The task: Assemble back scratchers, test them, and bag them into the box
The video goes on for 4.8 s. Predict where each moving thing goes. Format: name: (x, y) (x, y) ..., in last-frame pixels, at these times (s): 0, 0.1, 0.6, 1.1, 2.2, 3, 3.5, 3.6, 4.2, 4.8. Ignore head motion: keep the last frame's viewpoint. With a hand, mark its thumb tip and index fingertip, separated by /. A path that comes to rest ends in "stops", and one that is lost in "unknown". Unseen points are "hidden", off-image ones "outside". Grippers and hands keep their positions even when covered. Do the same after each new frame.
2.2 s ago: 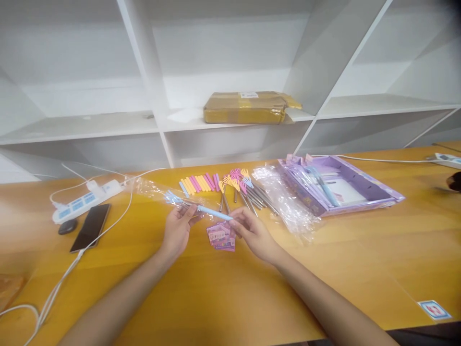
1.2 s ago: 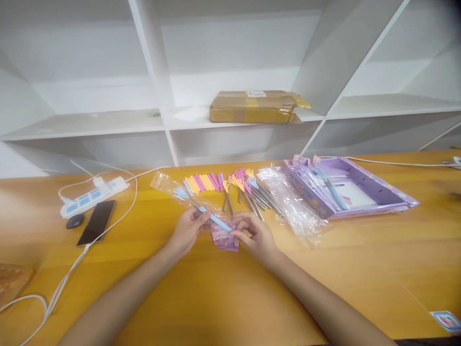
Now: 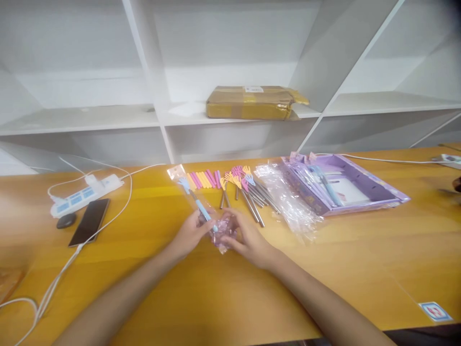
blue back scratcher with handle: (197, 203) (195, 201) (203, 209) (207, 211) (212, 206) (214, 212) (220, 212) (219, 212) (192, 245) (185, 265)
clear plastic bag: (197, 205) (195, 203) (203, 209) (205, 209) (211, 204) (213, 208) (219, 208) (219, 207) (191, 240) (186, 261)
left hand: (215, 221)/(214, 215) (212, 216)/(210, 212) (211, 215)/(209, 209) (217, 222)/(213, 210) (223, 239)/(219, 209) (225, 241)/(228, 221) (224, 240)/(233, 231) (224, 240)/(233, 233) (190, 223)/(197, 224) (175, 213)/(172, 209)
right hand: (220, 243)/(221, 213) (219, 253)/(220, 214) (224, 251)/(220, 252) (219, 248)/(218, 247) (220, 239)/(227, 241) (226, 237)/(219, 254) (232, 237)/(218, 253) (232, 236)/(218, 252) (206, 280)/(205, 287) (207, 269)/(213, 269)

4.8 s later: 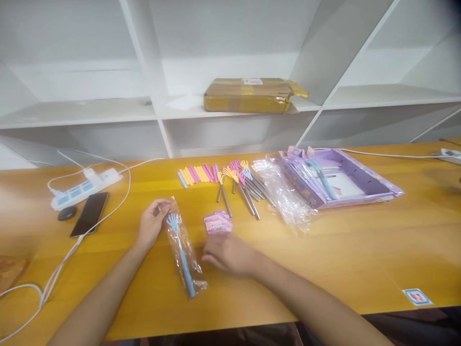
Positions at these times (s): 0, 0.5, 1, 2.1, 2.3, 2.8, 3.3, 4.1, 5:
blue back scratcher with handle: (181, 254) (187, 261) (188, 273) (198, 292) (198, 291) (199, 294) (199, 289) stops
clear plastic bag: (183, 250) (188, 257) (191, 271) (200, 286) (201, 286) (202, 288) (200, 286) (199, 283) (200, 282)
pink label card: (218, 223) (218, 223) (215, 224) (200, 234) (201, 230) (210, 216) (211, 217) (208, 219) (206, 223)
left hand: (172, 205)/(169, 202) (177, 211)/(176, 205) (185, 216)/(184, 216) (195, 232)/(197, 215) (195, 233)/(196, 214) (201, 242)/(205, 224) (196, 239)/(204, 218) (184, 233)/(201, 218) (185, 234)/(203, 216)
right hand: (202, 258)/(208, 258) (214, 232)/(212, 218) (217, 224)/(216, 221) (209, 238)/(203, 237) (212, 233)/(205, 232) (214, 219)/(217, 218) (217, 218)/(217, 219) (214, 221)/(215, 219) (215, 224)/(207, 217)

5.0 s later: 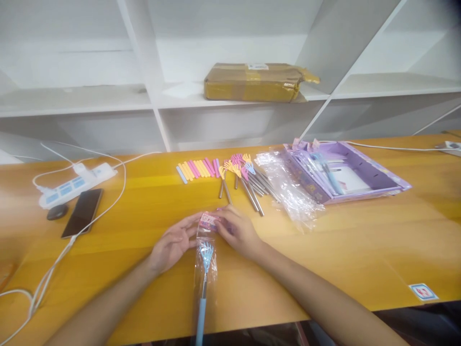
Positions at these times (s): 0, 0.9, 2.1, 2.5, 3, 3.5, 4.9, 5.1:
blue back scratcher with handle: (203, 293) (202, 290) (202, 292) (202, 294) (200, 297) (210, 289) (318, 177) (327, 167)
clear plastic bag: (204, 286) (203, 286) (203, 286) (203, 289) (200, 290) (210, 284) (316, 175) (325, 165)
pink label card: (208, 222) (206, 227) (203, 227) (201, 228) (200, 233) (204, 224) (300, 152) (309, 144)
left hand: (186, 235)/(205, 214) (186, 236)/(202, 211) (203, 239)/(206, 223) (203, 234)/(204, 229) (204, 235)/(198, 238) (213, 251)/(209, 227) (201, 241)/(211, 258) (202, 242)/(211, 257)
right hand: (218, 222)/(209, 215) (216, 229)/(204, 219) (214, 230)/(208, 228) (214, 236)/(208, 234) (205, 235)/(214, 226) (210, 225)/(212, 212) unknown

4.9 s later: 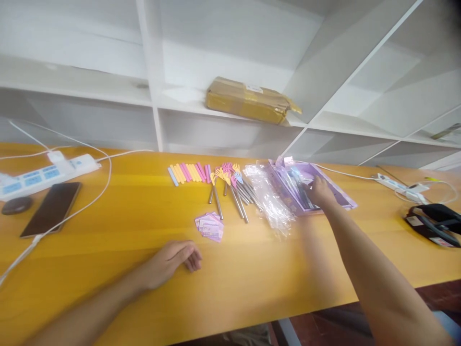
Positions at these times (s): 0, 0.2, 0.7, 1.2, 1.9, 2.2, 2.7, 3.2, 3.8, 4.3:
blue back scratcher with handle: (295, 191) (302, 184) stops
clear plastic bag: (294, 189) (301, 182) stops
pink label card: (283, 167) (290, 163) (295, 162) stops
blue handle sleeve: (173, 177) (173, 177) (173, 177) (173, 177) (172, 176) (169, 177) (163, 176) (178, 161) (226, 212) (227, 209)
telescopic metal rod with blue claw: hidden hidden (246, 186) (246, 186) (247, 188) (247, 187) (259, 184) (323, 150) (365, 211) (334, 207)
left hand: (193, 245)/(200, 262) (194, 246)/(200, 261) (194, 245)/(197, 258) (185, 230)/(188, 233) (173, 177)/(169, 174) (170, 178)/(166, 174) (163, 183)/(159, 174) (180, 166)/(184, 161) (215, 217)/(232, 211) (215, 215)/(232, 202)

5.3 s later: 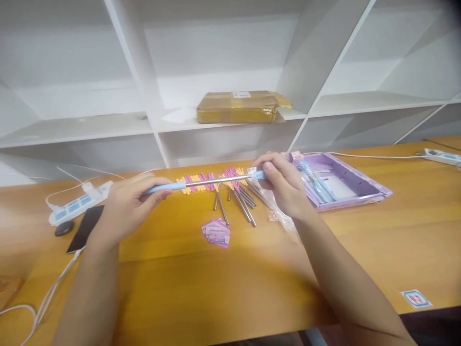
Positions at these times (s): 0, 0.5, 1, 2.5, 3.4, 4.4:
blue handle sleeve: (164, 187) (173, 194) (183, 197) (192, 197) (195, 198) (94, 168)
telescopic metal rod with blue claw: (227, 180) (228, 186) (231, 190) (221, 194) (212, 196) (223, 155)
left hand: (169, 191)/(172, 189) (181, 197)/(179, 192) (192, 201)/(190, 195) (199, 201)/(199, 196) (199, 200)/(200, 196) (101, 169)/(103, 167)
right hand: (263, 164)/(253, 170) (258, 169)/(247, 179) (259, 171)/(247, 181) (231, 183)/(221, 184) (229, 194)/(222, 196) (329, 143)/(319, 146)

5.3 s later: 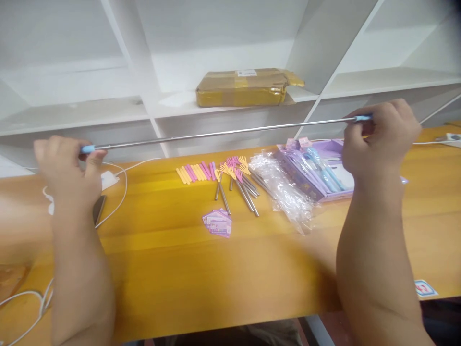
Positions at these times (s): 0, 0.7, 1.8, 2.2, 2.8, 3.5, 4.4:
blue handle sleeve: (86, 149) (87, 152) (113, 157) (113, 157) (119, 162) (177, 189) (166, 185)
telescopic metal rod with blue claw: (230, 132) (235, 134) (239, 140) (240, 138) (233, 147) (217, 189) (213, 185)
left hand: (104, 150)/(92, 154) (107, 153)/(92, 160) (126, 156)/(120, 158) (127, 157)/(121, 160) (129, 160)/(123, 163) (211, 192)/(208, 190) (200, 188)/(202, 187)
right hand: (355, 128)/(343, 122) (366, 130)/(357, 123) (361, 131)/(341, 127) (355, 132)/(342, 132) (336, 135)/(325, 136) (229, 189)/(233, 193) (234, 190)/(226, 190)

